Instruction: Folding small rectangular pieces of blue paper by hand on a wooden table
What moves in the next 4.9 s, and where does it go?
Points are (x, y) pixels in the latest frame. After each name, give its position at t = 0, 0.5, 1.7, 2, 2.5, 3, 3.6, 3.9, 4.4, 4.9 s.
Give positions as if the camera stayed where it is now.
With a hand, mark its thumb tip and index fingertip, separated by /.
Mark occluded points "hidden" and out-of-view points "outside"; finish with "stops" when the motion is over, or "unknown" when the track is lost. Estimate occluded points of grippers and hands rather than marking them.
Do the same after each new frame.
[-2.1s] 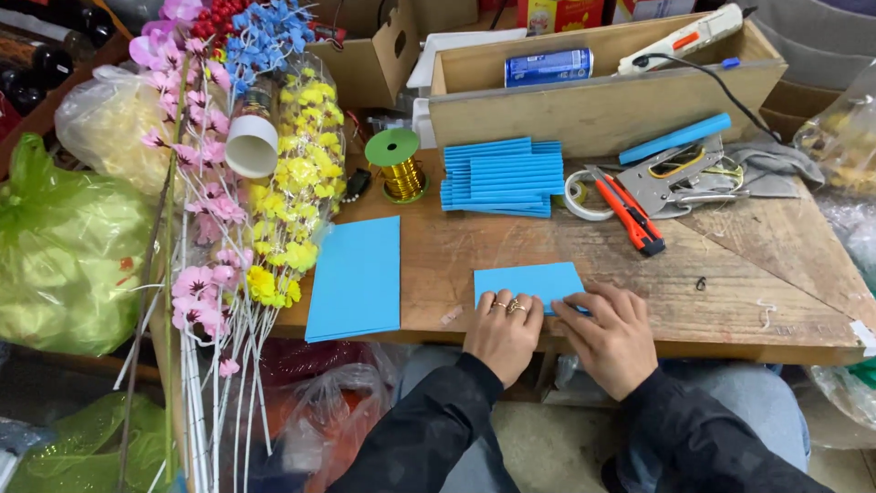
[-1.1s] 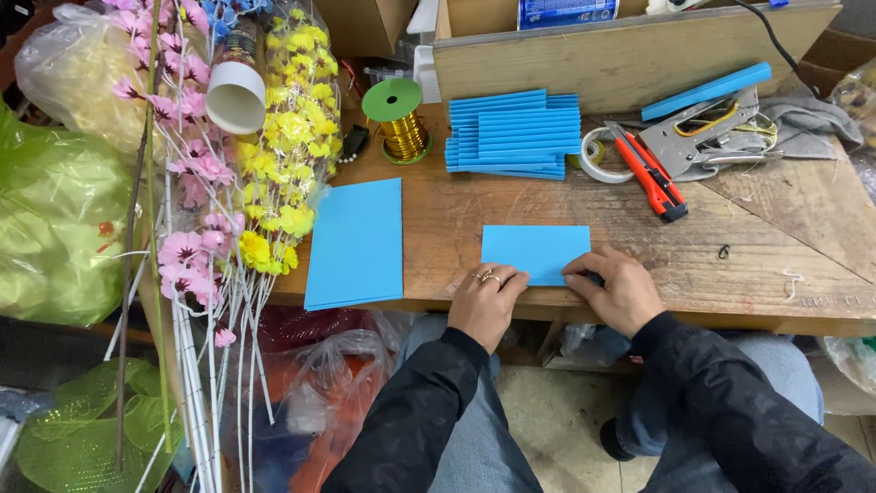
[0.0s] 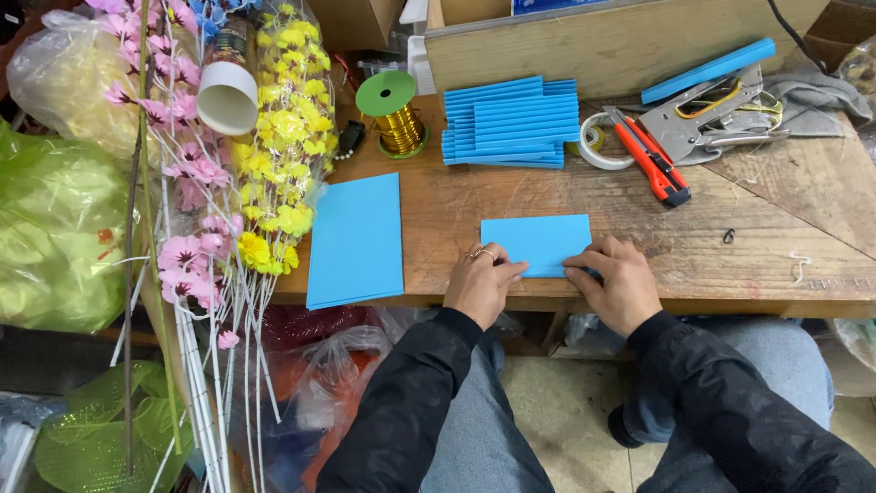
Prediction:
left hand: (520, 277)/(525, 270) (495, 292)/(513, 261) (495, 284)/(509, 266) (491, 285)/(509, 268) (472, 276)/(505, 266) (480, 281)/(505, 263) (493, 284)/(508, 267) stops
right hand: (573, 267)/(568, 264) (529, 297)/(513, 280) (535, 301)/(513, 286) (510, 289)/(504, 280) (507, 292)/(503, 285) (504, 290)/(501, 286) (569, 274)/(564, 265) (571, 274)/(565, 265) (563, 284)/(548, 274) (542, 301)/(536, 279)

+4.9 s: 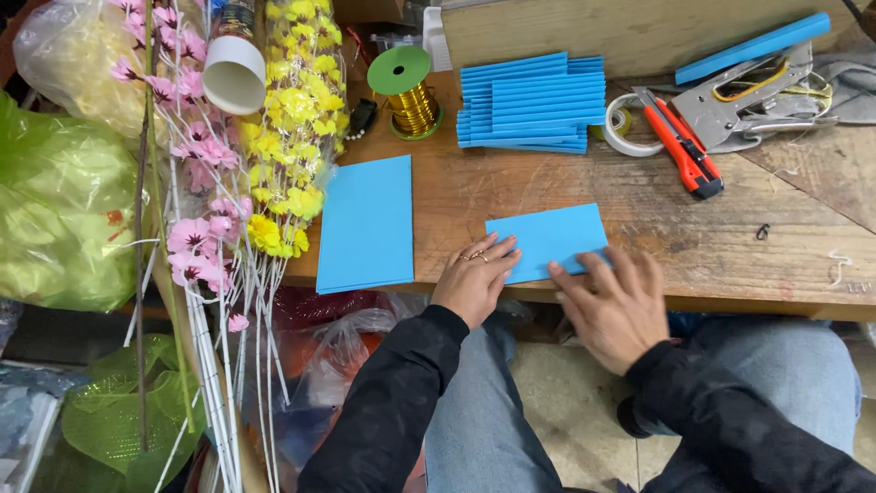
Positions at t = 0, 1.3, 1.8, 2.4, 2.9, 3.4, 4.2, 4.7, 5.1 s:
small blue paper sheet: (547, 244) (537, 254) (548, 245) (560, 235) (573, 242) stops
left hand: (506, 274)/(521, 256) (514, 317)/(490, 307) unknown
right hand: (559, 296)/(553, 272) (605, 300)/(598, 270) unknown

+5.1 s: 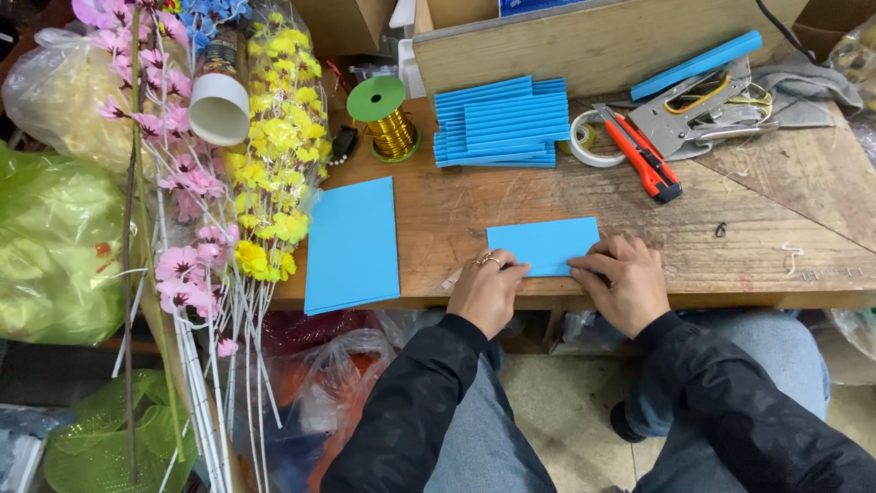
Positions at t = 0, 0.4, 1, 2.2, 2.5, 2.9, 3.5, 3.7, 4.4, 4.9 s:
small blue paper sheet: (543, 248) (545, 249) (543, 250) (526, 271) (490, 291) (524, 251) (539, 260) stops
left hand: (516, 281)/(526, 274) (506, 291)/(526, 273) (509, 295)/(525, 270) (526, 318)/(495, 311) (498, 308)/(502, 309) (512, 270)/(516, 255) (521, 295)/(529, 280) (515, 287)/(525, 283) (519, 277)/(520, 272) (518, 277)/(519, 275)
right hand: (575, 272)/(573, 265) (554, 291)/(551, 270) (592, 291)/(586, 267) (593, 307)/(585, 279) (577, 330)/(561, 303) (588, 285)/(585, 263) (574, 285)/(568, 277) (569, 280)/(567, 272) (573, 266)/(570, 262) (572, 270)/(569, 264)

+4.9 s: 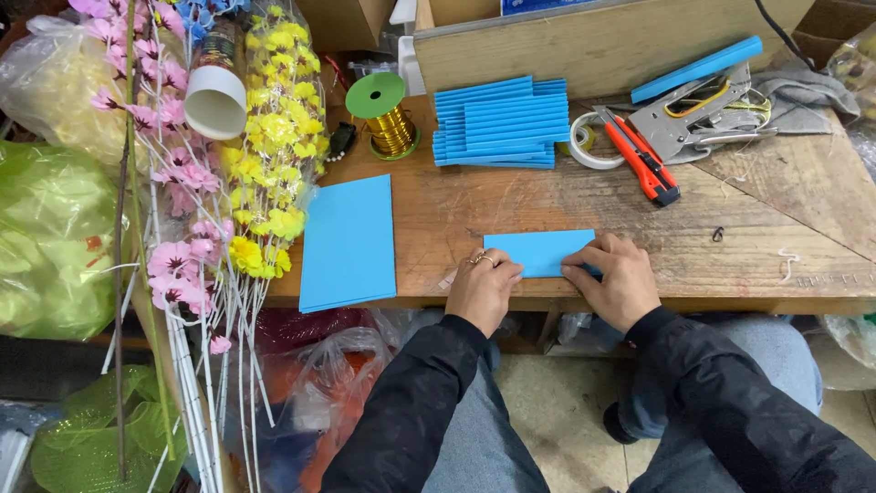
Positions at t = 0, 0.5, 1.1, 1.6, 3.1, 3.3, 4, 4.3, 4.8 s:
left hand: (516, 276)/(518, 274) (519, 288)/(520, 272) (520, 298)/(518, 269) (572, 307)/(554, 264) (516, 267)/(527, 246) (536, 276)/(544, 257) (521, 277)/(528, 269) (527, 272)/(528, 263) (528, 270)/(525, 267)
right hand: (570, 270)/(567, 264) (565, 272)/(564, 265) (576, 289)/(570, 264) (591, 288)/(584, 263) (572, 291)/(573, 266) (575, 280)/(567, 270) (577, 273)/(575, 264) (578, 263)/(576, 254) (581, 265)/(579, 258)

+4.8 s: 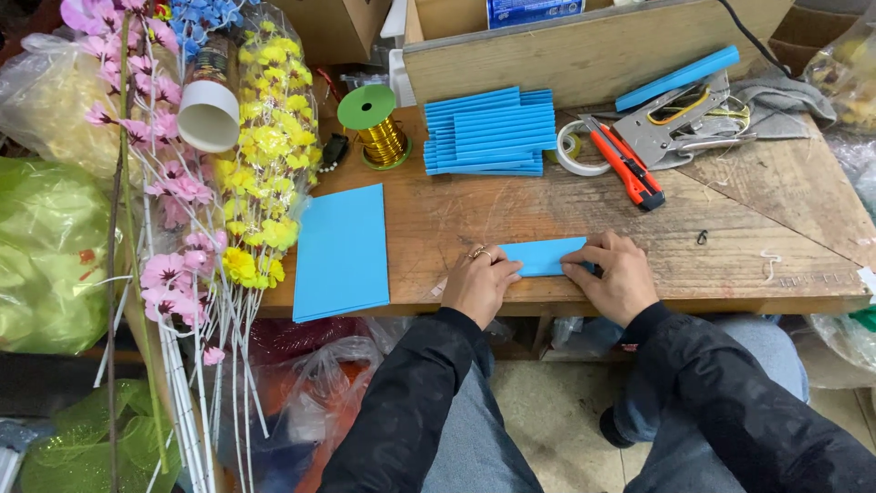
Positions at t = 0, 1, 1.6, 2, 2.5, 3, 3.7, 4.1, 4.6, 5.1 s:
small blue paper sheet: (539, 257) (535, 256) (535, 260) (532, 259) (524, 271) (484, 272) (539, 258) stops
left hand: (520, 275)/(517, 271) (525, 299)/(521, 267) (556, 306)/(535, 267) (525, 311)/(509, 271) (517, 332)/(489, 321) (495, 293)/(483, 295) (520, 275)/(517, 273) (517, 278)/(522, 277) (521, 272)/(522, 265) (522, 274)/(524, 268)
right hand: (571, 269)/(569, 261) (536, 294)/(531, 269) (587, 288)/(579, 261) (588, 286)/(579, 262) (579, 305)/(571, 271) (587, 310)/(580, 279) (570, 274)/(566, 260) (559, 280)/(558, 271) (565, 264)/(564, 258) (565, 269)/(566, 263)

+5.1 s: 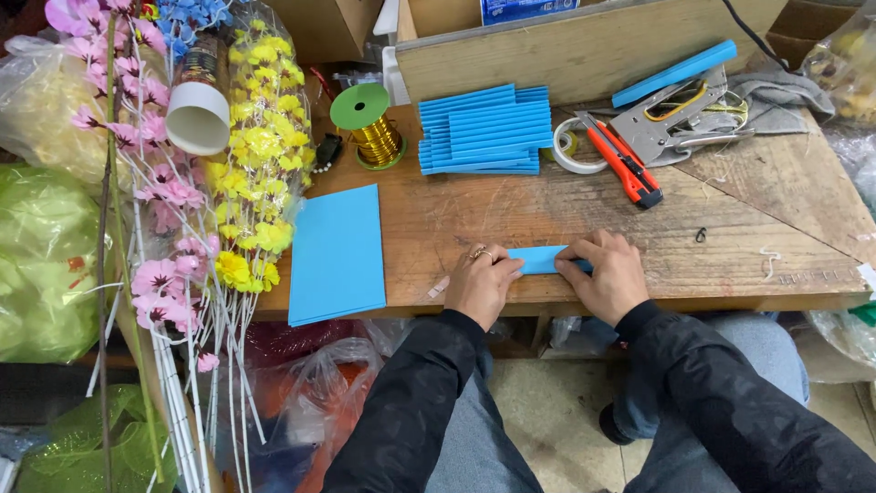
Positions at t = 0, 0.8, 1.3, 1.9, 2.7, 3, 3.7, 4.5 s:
small blue paper sheet: (537, 260) (538, 259) (535, 258) (537, 262) (548, 287) (551, 283) (532, 274) (537, 271)
left hand: (519, 272)/(521, 266) (520, 292)/(521, 263) (587, 308)/(570, 260) (509, 317)/(475, 286) (539, 287)/(537, 269) (530, 293)/(535, 277) (511, 291)/(525, 284) (517, 279)/(521, 273)
right hand: (563, 267)/(564, 260) (557, 286)/(553, 268) (593, 284)/(585, 264) (585, 288)/(582, 268) (562, 304)/(562, 268) (584, 289)/(576, 279) (555, 285)/(553, 276) (559, 267)/(559, 263)

